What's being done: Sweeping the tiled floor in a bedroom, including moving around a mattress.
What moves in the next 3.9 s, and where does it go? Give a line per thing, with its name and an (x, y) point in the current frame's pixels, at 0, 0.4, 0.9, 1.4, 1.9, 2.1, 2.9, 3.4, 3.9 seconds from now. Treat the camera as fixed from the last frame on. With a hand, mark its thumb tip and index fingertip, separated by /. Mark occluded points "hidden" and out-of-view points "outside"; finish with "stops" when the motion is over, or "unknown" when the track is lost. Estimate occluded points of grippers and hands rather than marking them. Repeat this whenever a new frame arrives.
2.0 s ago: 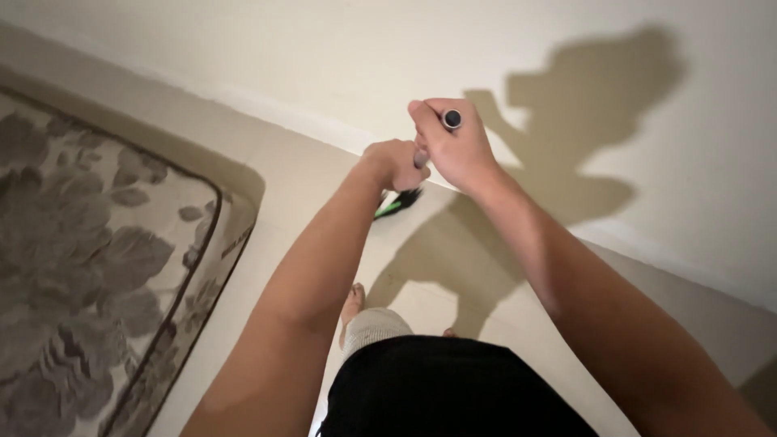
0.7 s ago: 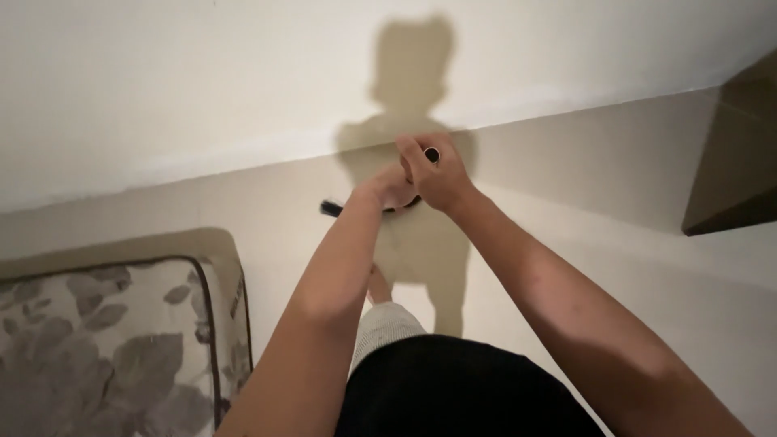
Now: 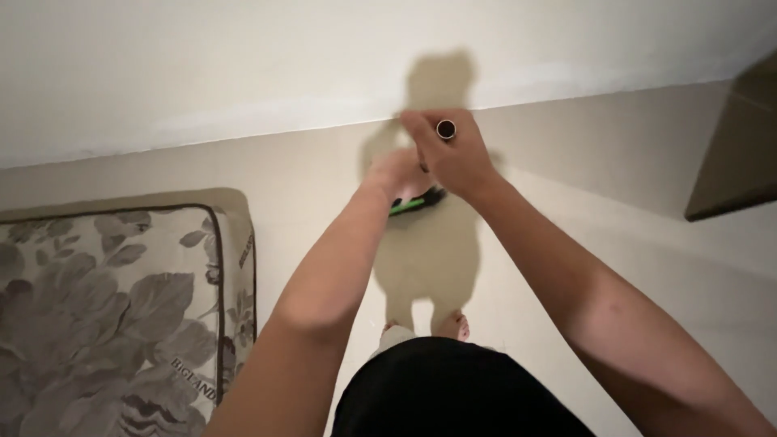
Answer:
broom with green head and black bristles: (422, 168) (366, 175) (398, 179) (487, 177) (564, 202) (596, 210) (757, 216) outside outside
left hand: (430, 171)/(428, 170) (374, 177)/(373, 179) (394, 192)/(401, 186) (473, 194)/(473, 196) (551, 209)/(537, 215) (579, 216)/(564, 227) (709, 222)/(690, 229) (775, 232)/(752, 245) outside
right hand: (405, 113)/(424, 149) (341, 135)/(357, 161) (377, 159)/(399, 181) (486, 136)/(520, 157) (571, 163)/(605, 187) (612, 171)/(649, 191) outside outside outside

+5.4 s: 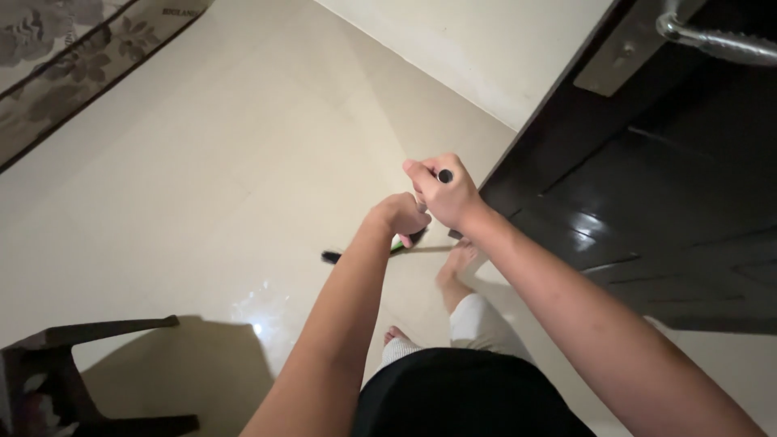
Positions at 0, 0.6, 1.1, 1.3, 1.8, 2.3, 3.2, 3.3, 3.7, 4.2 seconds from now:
broom with green head and black bristles: (421, 206) (419, 210) (437, 224) (457, 228) (510, 243) (568, 274) (727, 342) (741, 343) (730, 345) (533, 358)
left hand: (424, 219)/(419, 225) (422, 222)/(419, 226) (434, 230)/(430, 243) (453, 232)/(448, 250) (504, 242)/(494, 259) (548, 275)/(535, 290) (687, 330)/(665, 343) (692, 331)/(666, 330) (666, 319)/(637, 329) (501, 338)/(487, 347)
right hand: (407, 162)/(427, 194) (405, 174)/(426, 203) (428, 185)/(451, 216) (454, 192)/(477, 219) (515, 211)/(537, 236) (585, 243)/(602, 270) outside outside outside (582, 363)/(600, 375)

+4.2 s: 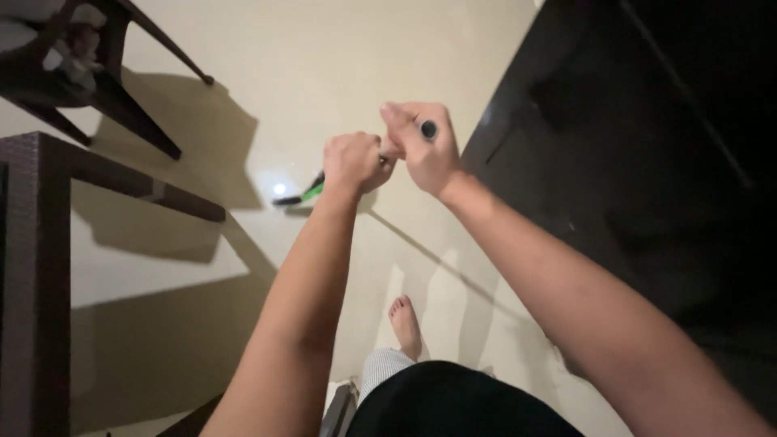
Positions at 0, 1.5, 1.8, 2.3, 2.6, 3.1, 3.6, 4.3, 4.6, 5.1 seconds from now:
broom with green head and black bristles: (386, 153) (440, 179) (334, 140) (252, 129) (279, 131) (417, 171) (426, 162) (232, 180) (267, 186) (413, 160)
left hand: (388, 158)/(377, 164) (439, 185)/(419, 186) (343, 149)/(334, 159) (277, 139)/(280, 142) (296, 134)/(301, 155) (433, 175)/(419, 193) (437, 164)/(415, 179) (264, 175)/(246, 192) (295, 187)/(286, 196) (421, 169)/(409, 180)
right hand: (388, 109)/(403, 147) (456, 136)/(470, 175) (326, 109)/(339, 136) (218, 92)/(229, 118) (246, 78)/(263, 115) (405, 108)/(423, 144) (425, 87)/(445, 137) (199, 148)/(227, 178) (228, 152)/(250, 180) (393, 96)/(410, 131)

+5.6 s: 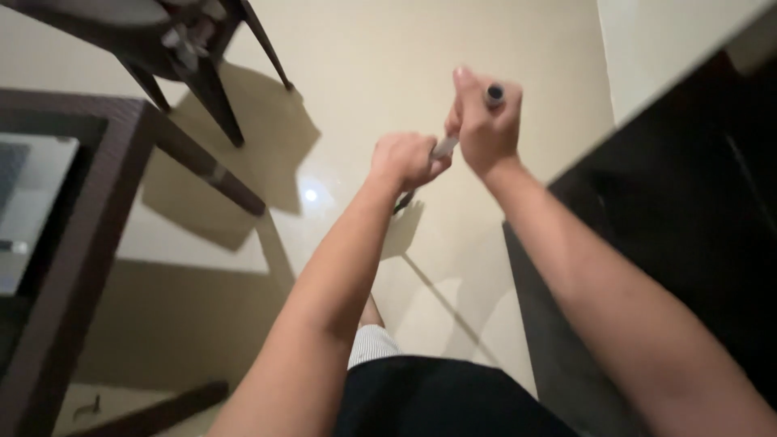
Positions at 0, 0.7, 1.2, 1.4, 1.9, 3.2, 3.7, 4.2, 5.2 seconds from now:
broom with green head and black bristles: (443, 148) (350, 13) outside outside outside outside outside outside outside
left hand: (447, 159)/(428, 162) (363, 37)/(356, 51) outside outside outside outside outside outside outside
right hand: (460, 74)/(466, 125) outside outside outside outside outside outside outside outside

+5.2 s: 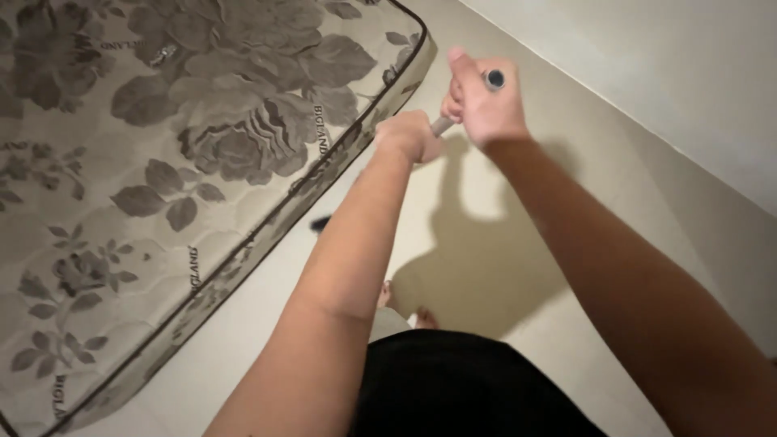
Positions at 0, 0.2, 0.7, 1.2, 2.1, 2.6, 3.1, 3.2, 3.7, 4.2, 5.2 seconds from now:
broom with green head and black bristles: (439, 126) (405, 136) (448, 163) (580, 188) (682, 262) outside outside outside outside outside outside
left hand: (435, 149)/(421, 141) (409, 148)/(393, 146) (442, 176)/(430, 172) (557, 196)/(536, 196) (643, 256)/(616, 252) (757, 303)/(726, 295) outside outside outside outside outside
right hand: (452, 52)/(464, 88) (412, 82)/(424, 123) (469, 112)/(474, 152) (638, 134)/(641, 175) outside outside outside outside outside outside outside

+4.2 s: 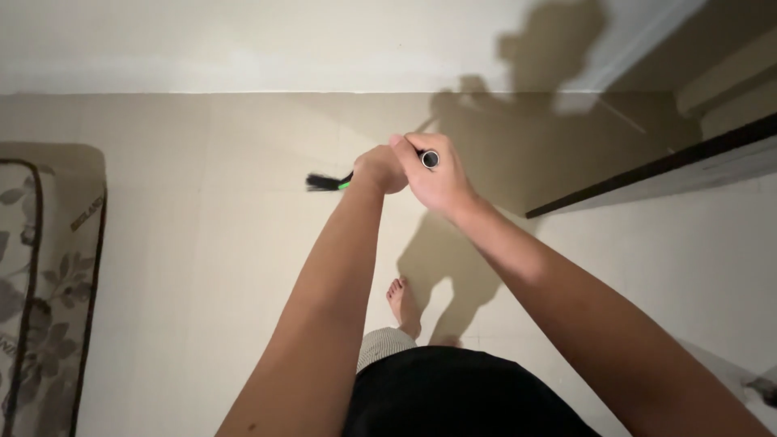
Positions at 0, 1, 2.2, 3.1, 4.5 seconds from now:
broom with green head and black bristles: (407, 170) (538, 250) (667, 281) outside outside
left hand: (403, 165)/(406, 163) (529, 245)/(506, 243) (621, 271)/(593, 270) outside/(734, 238) outside
right hand: (393, 140)/(408, 161) (557, 212)/(575, 248) (741, 260)/(760, 288) outside outside

